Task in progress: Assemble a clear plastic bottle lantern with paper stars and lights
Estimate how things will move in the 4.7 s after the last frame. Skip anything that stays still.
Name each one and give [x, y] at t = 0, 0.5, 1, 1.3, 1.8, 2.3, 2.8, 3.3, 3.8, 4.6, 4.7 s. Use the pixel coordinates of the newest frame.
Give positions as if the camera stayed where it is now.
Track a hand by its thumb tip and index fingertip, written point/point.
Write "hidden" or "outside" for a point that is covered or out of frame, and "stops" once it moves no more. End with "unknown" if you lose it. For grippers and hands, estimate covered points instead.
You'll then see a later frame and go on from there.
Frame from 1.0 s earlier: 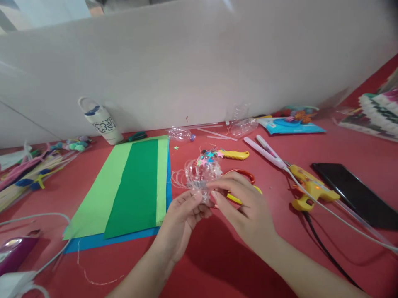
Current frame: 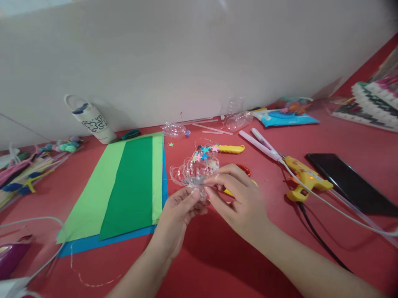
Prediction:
right hand: [212, 184]/[207, 187] [210, 188]/[203, 192] [206, 189]/[202, 193] [209, 189]/[202, 191] [206, 198]/[195, 195] [211, 186]/[203, 183] [210, 185]/[204, 184] [209, 189]/[203, 194] [209, 190]/[202, 194] [206, 192]/[197, 191] [208, 190]/[199, 187]

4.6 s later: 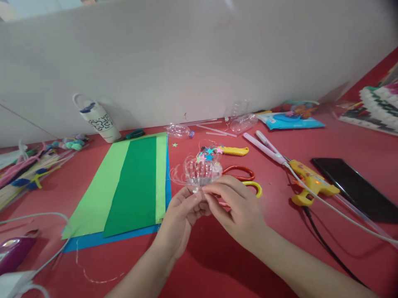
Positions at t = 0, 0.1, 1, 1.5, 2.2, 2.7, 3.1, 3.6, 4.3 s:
right hand: [212, 193]/[202, 192] [213, 191]/[205, 188] [217, 185]/[209, 180] [214, 182]/[211, 179] [213, 189]/[211, 193] [214, 191]/[207, 194] [214, 192]/[207, 196] [213, 196]/[203, 190] [218, 187]/[210, 186]

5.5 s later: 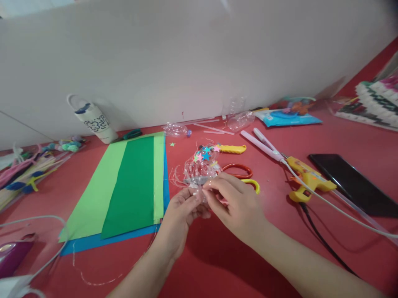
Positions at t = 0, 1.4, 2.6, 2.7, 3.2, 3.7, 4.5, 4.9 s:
left hand: [202, 193]/[204, 198] [199, 193]/[200, 188] [201, 192]/[206, 193] [202, 192]/[206, 193] [202, 193]/[206, 197] [200, 192]/[204, 200] [197, 193]/[198, 190] [199, 192]/[203, 191]

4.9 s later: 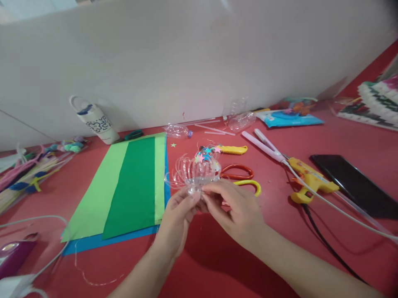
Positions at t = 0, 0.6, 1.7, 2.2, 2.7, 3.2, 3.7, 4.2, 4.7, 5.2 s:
left hand: [200, 193]/[205, 192] [204, 195]/[206, 191] [210, 200]/[218, 202] [208, 197]/[212, 200] [206, 196]/[210, 208] [205, 195]/[207, 194] [204, 196]/[205, 189] [198, 193]/[196, 181] [198, 190]/[202, 194] [201, 191]/[206, 196]
right hand: [209, 194]/[202, 195] [213, 188]/[205, 184] [214, 193]/[212, 198] [212, 191]/[211, 195] [213, 192]/[207, 199] [209, 192]/[205, 192] [211, 195]/[208, 198] [212, 198]/[204, 201] [212, 196]/[200, 194] [214, 189]/[205, 187]

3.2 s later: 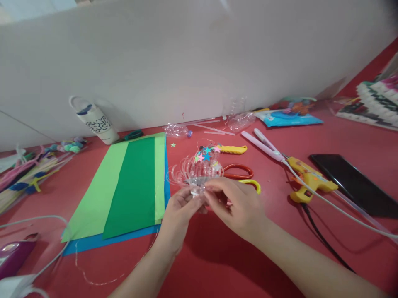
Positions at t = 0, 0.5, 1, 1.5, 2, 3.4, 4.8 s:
left hand: [204, 194]/[207, 193] [203, 195]/[205, 189] [197, 193]/[196, 181] [198, 190]/[202, 194] [201, 190]/[206, 196] [204, 193]/[209, 202] [199, 195]/[203, 194]
right hand: [209, 192]/[204, 192] [210, 195]/[207, 198] [212, 198]/[204, 200] [211, 195]/[199, 194] [213, 189]/[205, 187] [211, 190]/[206, 192] [210, 196]/[204, 195]

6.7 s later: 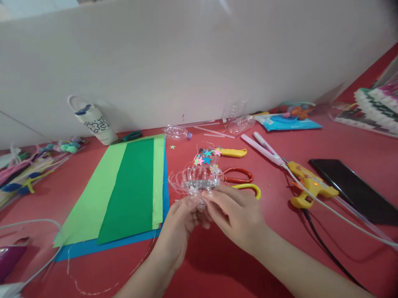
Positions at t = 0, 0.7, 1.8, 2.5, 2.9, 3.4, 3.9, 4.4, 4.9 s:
right hand: [210, 198]/[204, 202] [212, 198]/[208, 199] [211, 193]/[205, 190] [209, 192]/[209, 191] [211, 198]/[215, 199] [209, 195]/[205, 198] [210, 201]/[202, 198] [210, 199]/[202, 199] [212, 196]/[207, 199]

